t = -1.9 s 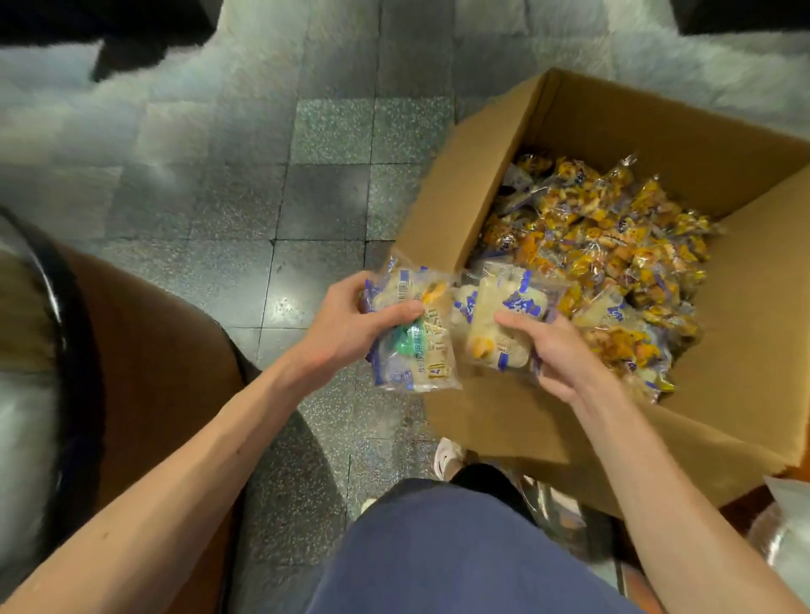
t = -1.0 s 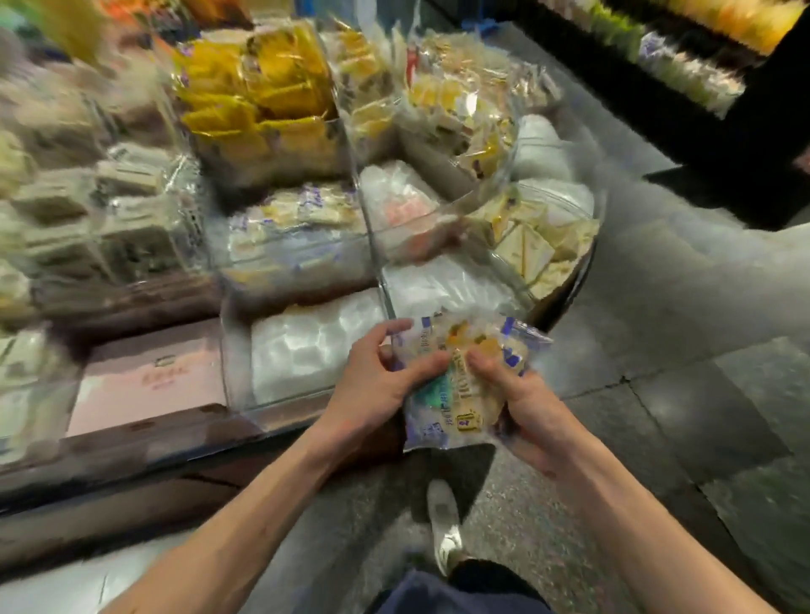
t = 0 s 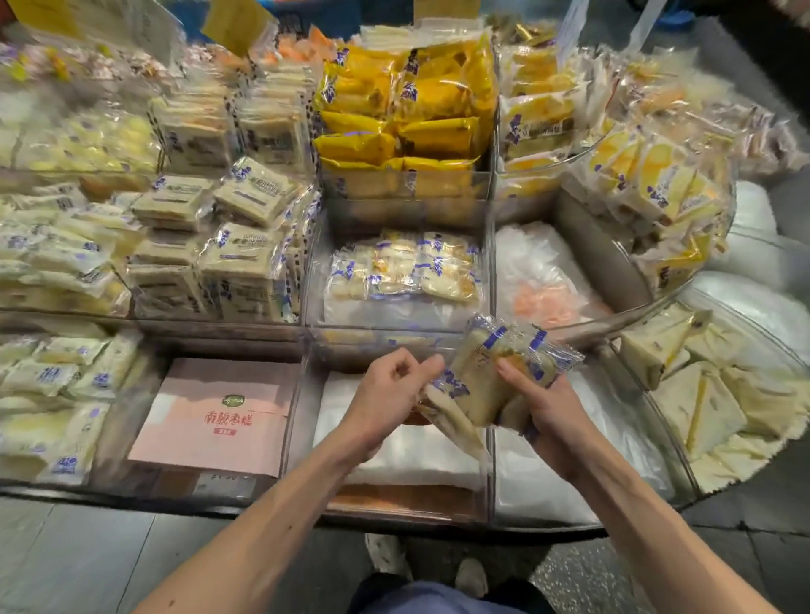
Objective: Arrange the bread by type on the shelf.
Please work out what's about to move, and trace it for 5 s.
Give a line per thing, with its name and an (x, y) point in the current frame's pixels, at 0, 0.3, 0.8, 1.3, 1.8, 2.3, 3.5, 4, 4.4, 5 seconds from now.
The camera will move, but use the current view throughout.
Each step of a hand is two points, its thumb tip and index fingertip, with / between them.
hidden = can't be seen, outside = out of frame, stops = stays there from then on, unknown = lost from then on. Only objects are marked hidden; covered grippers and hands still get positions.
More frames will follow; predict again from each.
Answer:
white bread packet with blue print: (451, 418) (412, 291) (456, 287) (454, 305) (446, 309) (439, 311) (382, 294) stops
white bread packet with blue print: (483, 370) (508, 318) (529, 321) (525, 320) (509, 320) (499, 320) (351, 308) (348, 310) (337, 304) (337, 304)
white bread packet with blue print: (521, 373) (544, 320) (564, 321) (558, 317) (543, 314) (532, 317) (429, 320) (406, 321) (383, 363) (396, 306)
white bread packet with blue print: (544, 367) (578, 319) (594, 322) (587, 320) (571, 316) (559, 313) (459, 332) (444, 329) (438, 349) (478, 337)
left hand: (441, 357)/(420, 382) (412, 294)/(416, 251) (445, 287)/(456, 270) (451, 329)/(459, 312) (461, 313)/(461, 327) (435, 307)/(429, 322) (364, 300)/(366, 282) (362, 301)/(367, 282) (392, 343)/(409, 320) (388, 295)/(408, 285)
right hand: (489, 360)/(485, 351) (540, 314)/(532, 307) (551, 313)/(548, 308) (547, 313)/(541, 302) (533, 311)/(529, 299) (517, 307)/(510, 300) (443, 318)/(435, 310) (427, 318)/(421, 314) (423, 338)/(411, 337) (463, 325)/(454, 325)

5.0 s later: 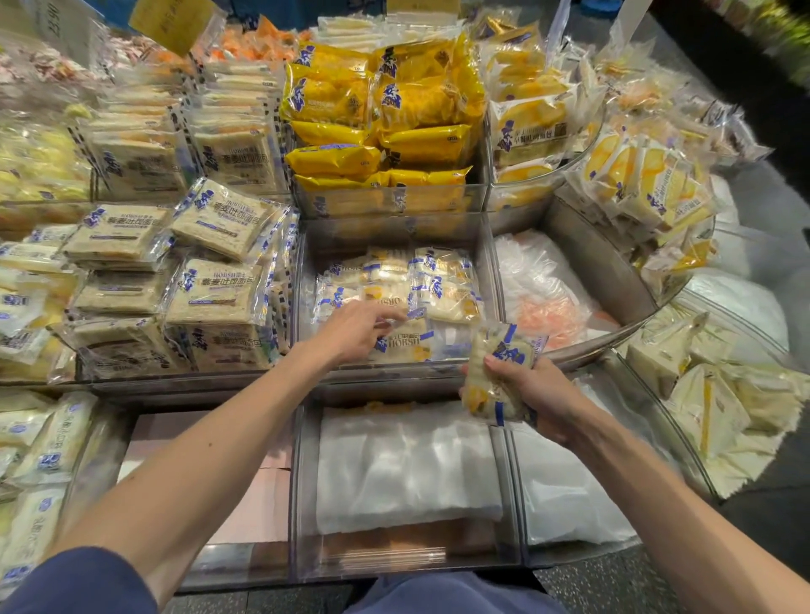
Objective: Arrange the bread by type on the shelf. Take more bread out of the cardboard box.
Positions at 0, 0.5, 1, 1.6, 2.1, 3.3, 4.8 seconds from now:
white bread packet with blue print: (399, 339) (398, 343) (379, 338) hidden hidden hidden hidden
white bread packet with blue print: (501, 373) (492, 372) (446, 362) (451, 326) (458, 333) hidden hidden
left hand: (389, 328)/(409, 315) (416, 325)/(424, 302) (426, 340)/(437, 319) (439, 321)/(428, 298) (436, 324)/(426, 289) outside outside
right hand: (484, 362)/(472, 362) (474, 373)/(467, 368) (474, 373)/(480, 336) (473, 315)/(472, 295) (477, 328)/(470, 309) outside outside

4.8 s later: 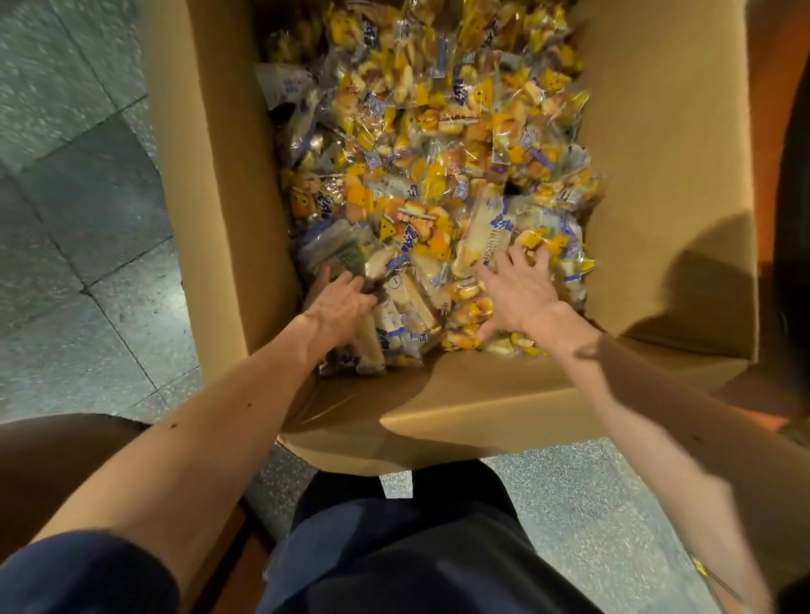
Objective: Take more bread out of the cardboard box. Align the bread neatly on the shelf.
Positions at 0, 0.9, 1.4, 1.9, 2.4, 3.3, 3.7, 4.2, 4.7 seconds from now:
white bread packet with blue print: hidden (382, 310) (249, 495) outside outside outside outside outside outside
white bread packet with blue print: hidden (385, 279) (237, 454) outside outside outside outside outside outside
white bread packet with blue print: hidden (389, 239) (212, 349) outside outside outside outside outside outside
yellow mini bun packet: hidden (492, 289) (395, 319) outside outside outside outside outside outside
yellow mini bun packet: hidden (489, 279) (385, 310) outside outside outside outside outside outside
left hand: (364, 348)/(372, 298) (390, 291)/(381, 273) (263, 453)/(253, 385) outside outside outside outside outside outside
right hand: (473, 336)/(476, 265) (506, 252)/(542, 246) (384, 320)/(383, 271) outside unknown

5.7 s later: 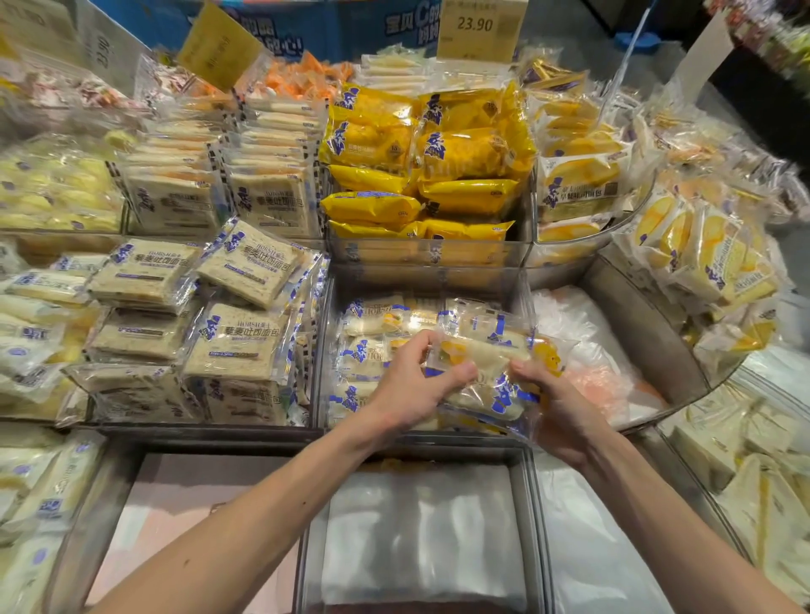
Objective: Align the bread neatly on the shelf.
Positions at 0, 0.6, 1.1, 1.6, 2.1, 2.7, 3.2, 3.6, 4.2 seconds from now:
white bread packet with blue print: (483, 377) (476, 385) (441, 359) (434, 309) (423, 313) stops
white bread packet with blue print: (491, 332) (527, 385) (515, 379) (527, 372) (520, 364) (509, 373) (481, 360) (468, 306) (476, 316)
yellow mini bun packet: (542, 357) (568, 360) (563, 347) (576, 328) (567, 317) (560, 328) (571, 354) (598, 347) (588, 341)
yellow mini bun packet: (538, 352) (555, 355) (542, 345) (556, 334) (550, 328) (545, 333) (563, 351) (587, 348) (575, 348)
left hand: (484, 367)/(457, 347) (464, 371)/(465, 370) (434, 372)/(437, 316) (440, 307)/(461, 287) (437, 324)/(449, 307) (510, 340)/(495, 323) (471, 338)/(450, 332) (445, 294)/(454, 283) (478, 322)/(466, 298)
right hand: (499, 365)/(475, 355) (543, 371)/(490, 356) (523, 363)/(503, 348) (532, 353)/(527, 332) (526, 342)/(520, 322) (516, 342)/(503, 331) (551, 345)/(536, 333) (575, 340)/(562, 327) (561, 337)/(550, 329)

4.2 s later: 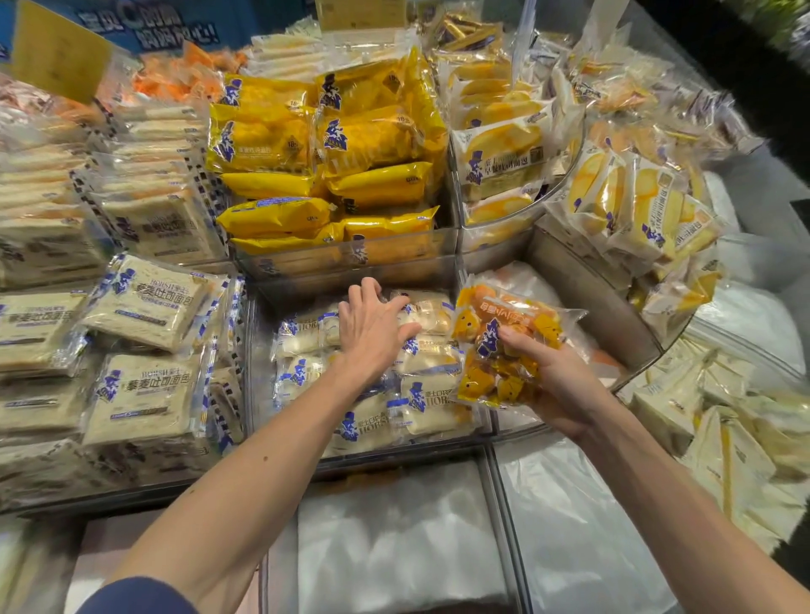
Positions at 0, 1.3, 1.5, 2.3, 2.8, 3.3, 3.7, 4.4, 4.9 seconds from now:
yellow mini bun packet: (506, 349) (515, 558) (571, 563) (558, 477) (550, 473) (553, 483) stops
yellow mini bun packet: (511, 342) (569, 540) (609, 536) (675, 508) (676, 512) (646, 509) (609, 467) (579, 452) (582, 450)
left hand: (419, 320)/(405, 296) (540, 515)/(527, 442) (612, 518)/(577, 442) (532, 509)/(557, 472) (516, 490)/(554, 457) (675, 550)/(637, 511) (601, 485)/(603, 448) (577, 459)/(562, 439) (704, 551)/(664, 544)
right hand: (495, 334)/(485, 325) (599, 504)/(544, 478) (617, 532)/(588, 482) (669, 497)/(670, 472) (683, 494)/(670, 474) (659, 494)/(636, 481) (639, 490)/(640, 449) (599, 473)/(591, 434) outside

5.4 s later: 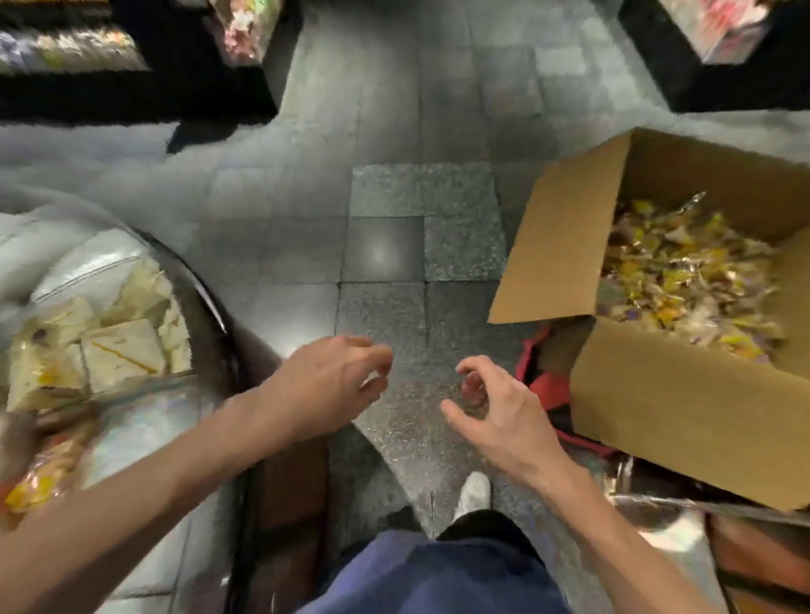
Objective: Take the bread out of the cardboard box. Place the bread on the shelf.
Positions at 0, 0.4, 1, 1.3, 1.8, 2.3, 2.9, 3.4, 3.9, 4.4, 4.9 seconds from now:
bread packet with green label: hidden hidden hidden (647, 338) (643, 348) (644, 333) (661, 297) (702, 269) (543, 313) (208, 471) outside
bunch of white and yellow bread packets: hidden (703, 327) (703, 327) (703, 327) (696, 330) (692, 335) (712, 333) (745, 304) (602, 302) (275, 397) outside
left hand: (388, 381)/(384, 374) (600, 320)/(598, 323) (638, 336)/(639, 311) (628, 352)/(642, 311) (635, 356)/(637, 331) (657, 330)/(636, 320) (665, 288)/(652, 286) (710, 256)/(682, 255) (550, 293)/(529, 294) (188, 456)/(193, 433) outside
right hand: (441, 407)/(453, 381) (634, 339)/(641, 329) (707, 332)/(714, 333) (695, 332)/(729, 330) (695, 324)/(710, 326) (692, 328)/(711, 338) (717, 328)/(733, 328) (735, 298)/(755, 302) (603, 303)/(576, 289) (217, 393)/(223, 400) outside

